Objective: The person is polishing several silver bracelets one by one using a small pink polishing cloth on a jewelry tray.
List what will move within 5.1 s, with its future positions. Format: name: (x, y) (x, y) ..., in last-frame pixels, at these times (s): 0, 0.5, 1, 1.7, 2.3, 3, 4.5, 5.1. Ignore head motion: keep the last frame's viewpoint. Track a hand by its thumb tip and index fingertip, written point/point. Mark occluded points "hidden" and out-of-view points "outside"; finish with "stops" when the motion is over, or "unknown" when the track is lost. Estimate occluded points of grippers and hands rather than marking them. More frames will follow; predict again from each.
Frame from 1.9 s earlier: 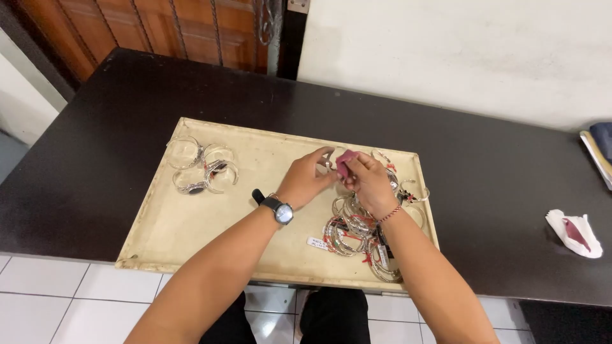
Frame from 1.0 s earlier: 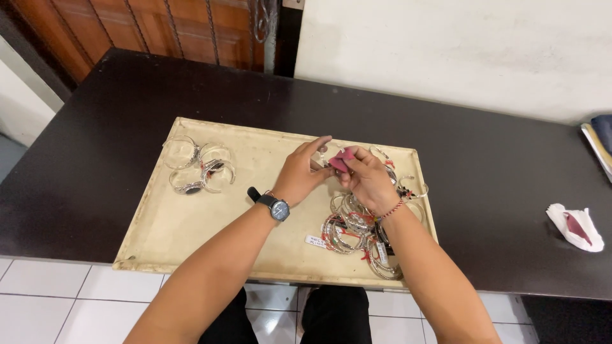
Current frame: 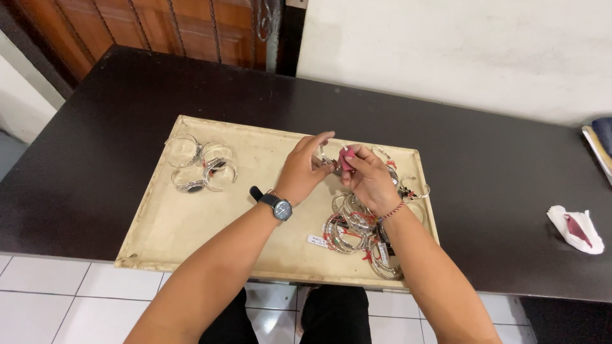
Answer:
silver bracelet with purple stone: (332, 156) (333, 156) (333, 157) (334, 168) (333, 166) (329, 160) stops
left hand: (331, 168)/(331, 133) (333, 169)/(334, 133) (333, 169)/(331, 135) (340, 179)/(338, 146) (337, 178)/(336, 146) (335, 173)/(330, 141) stops
right hand: (347, 155)/(347, 155) (348, 153)/(351, 155) (347, 153)/(349, 158) (351, 150)/(350, 162) (347, 154)/(347, 161) (337, 162)/(342, 160) (334, 165)/(342, 160) (346, 158)/(347, 151)

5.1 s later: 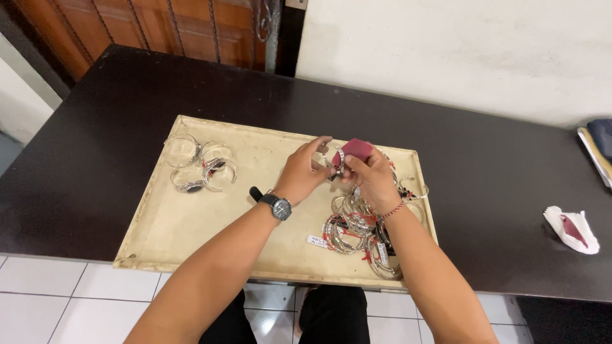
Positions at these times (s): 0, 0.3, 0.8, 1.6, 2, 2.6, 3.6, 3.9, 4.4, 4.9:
small pink polishing cloth: (355, 151) (341, 158) (358, 147) (349, 156) (343, 165) (352, 159) (346, 160) (348, 158) (351, 157) (347, 162)
left hand: (333, 170)/(328, 137) (329, 165)/(325, 134) (333, 175)/(344, 144) (332, 162)/(337, 149) (336, 169)/(341, 150) (334, 161)/(334, 156) (330, 167)/(335, 160) stops
right hand: (345, 159)/(347, 151) (346, 155)/(343, 151) (364, 145)/(367, 146) (354, 154)/(354, 163) (342, 165)/(348, 172) (351, 155)/(353, 163) (342, 163)/(343, 151) (346, 161)/(344, 155) (345, 159)/(344, 155) (342, 157)/(340, 160)

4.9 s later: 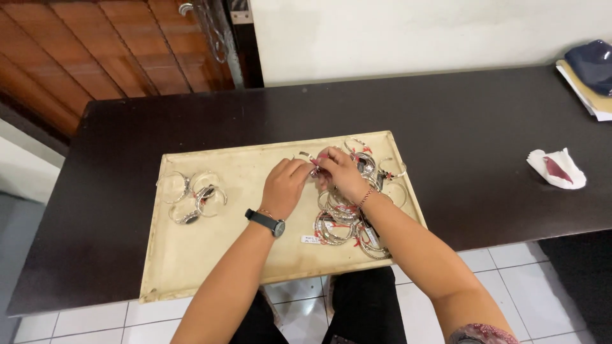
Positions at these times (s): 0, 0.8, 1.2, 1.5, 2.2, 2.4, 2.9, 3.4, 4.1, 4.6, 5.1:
small pink polishing cloth: (322, 162) (330, 175) (328, 174) (333, 175) (327, 175) (337, 168) (321, 177) (313, 172) (319, 175) (326, 176) (355, 151)
silver bracelet with purple stone: (310, 165) (313, 167) (313, 168) (310, 164) (307, 167) (308, 166) (305, 164) (304, 170) (308, 170) (310, 168) (291, 165)
left hand: (308, 170)/(313, 167) (307, 171)/(314, 170) (310, 172)/(315, 167) (303, 164)/(305, 149) (309, 166)/(306, 149) (311, 165)/(302, 146) (317, 172)/(297, 150) (306, 165)/(303, 161) (321, 178)/(308, 150) (319, 175)/(311, 149) (303, 177)/(299, 149)
right hand: (316, 159)/(316, 162) (319, 164)/(320, 165) (322, 162)/(323, 165) (322, 163)/(317, 159) (317, 162)/(314, 163) (333, 156)/(321, 151) (313, 174)/(314, 164) (312, 166)/(313, 177) (316, 173)/(314, 169) (324, 166)/(319, 164) (349, 151)/(350, 147)

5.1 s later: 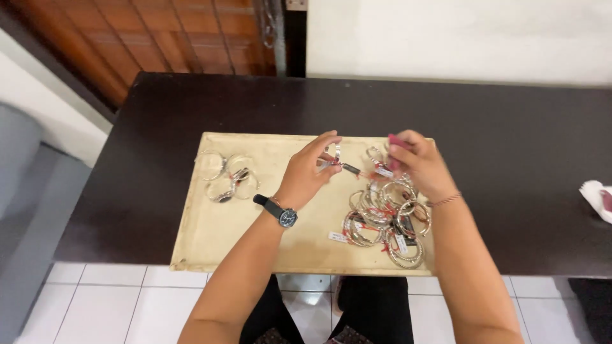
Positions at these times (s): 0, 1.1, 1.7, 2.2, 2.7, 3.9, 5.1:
small pink polishing cloth: (396, 149) (430, 154) (462, 210) (452, 212) (454, 211) (370, 135) (356, 159)
silver bracelet with purple stone: (331, 155) (244, 146) (252, 146) stops
silver bracelet with dark stones: (431, 173) (431, 173) (431, 173) (431, 173) (431, 173) (348, 157) (345, 161)
left hand: (341, 168)/(341, 140) (238, 151)/(245, 141) (315, 178)/(322, 152) (374, 167)/(371, 157) (407, 163)/(408, 164) (346, 156)/(353, 157) (338, 150)/(351, 166)
right hand: (389, 148)/(391, 144) (426, 153)/(430, 152) (455, 210)/(459, 207) (443, 211)/(446, 210) (445, 210)/(449, 210) (365, 141)/(368, 129) (354, 157)/(361, 165)

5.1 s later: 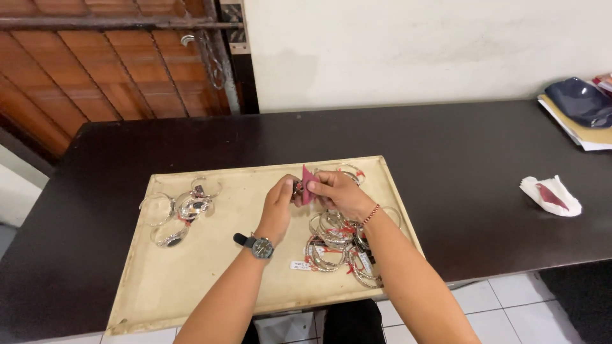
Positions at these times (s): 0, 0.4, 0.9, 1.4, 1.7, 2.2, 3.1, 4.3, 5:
small pink polishing cloth: (307, 184) (305, 189) (301, 180) (313, 176) (293, 180) (296, 183) (299, 196) (299, 192) (299, 189)
silver bracelet with dark stones: (296, 188) (291, 192) (290, 187) (296, 191) (290, 188) (292, 191) (293, 203) (297, 205) (298, 202)
left hand: (288, 178)/(304, 193) (306, 184)/(301, 192) (299, 183)/(298, 185) (286, 176)/(294, 195) (284, 177)/(289, 191) (285, 178)/(293, 196) (288, 179)/(293, 201) (296, 181)/(302, 204) (293, 180)/(297, 205)
right hand: (304, 183)/(312, 190) (300, 192)/(306, 195) (311, 184)/(310, 177) (317, 181)/(315, 173) (303, 192)/(303, 189) (302, 188)/(303, 182) (296, 195)/(299, 195) (298, 194)/(300, 202) (301, 191)/(299, 196)

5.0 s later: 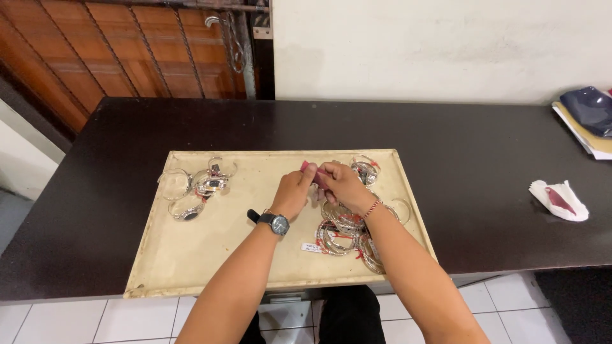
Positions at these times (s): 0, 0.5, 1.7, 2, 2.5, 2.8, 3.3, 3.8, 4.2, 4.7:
left hand: (310, 164)/(311, 190) (306, 160)/(311, 185) (317, 166)/(313, 193) (313, 165)/(312, 192) (313, 164)/(312, 189) (310, 162)/(311, 187) (309, 159)/(311, 186) (310, 160)/(313, 184) (310, 161)/(315, 183) (304, 159)/(313, 171)
right hand: (317, 176)/(314, 180) (320, 177)/(315, 177) (319, 178)/(315, 177) (317, 177)/(314, 177) (317, 178)/(314, 178) (318, 178)/(314, 177) (318, 179)/(315, 176) (316, 178)/(314, 176) (314, 176)/(313, 176) (319, 168)/(318, 166)

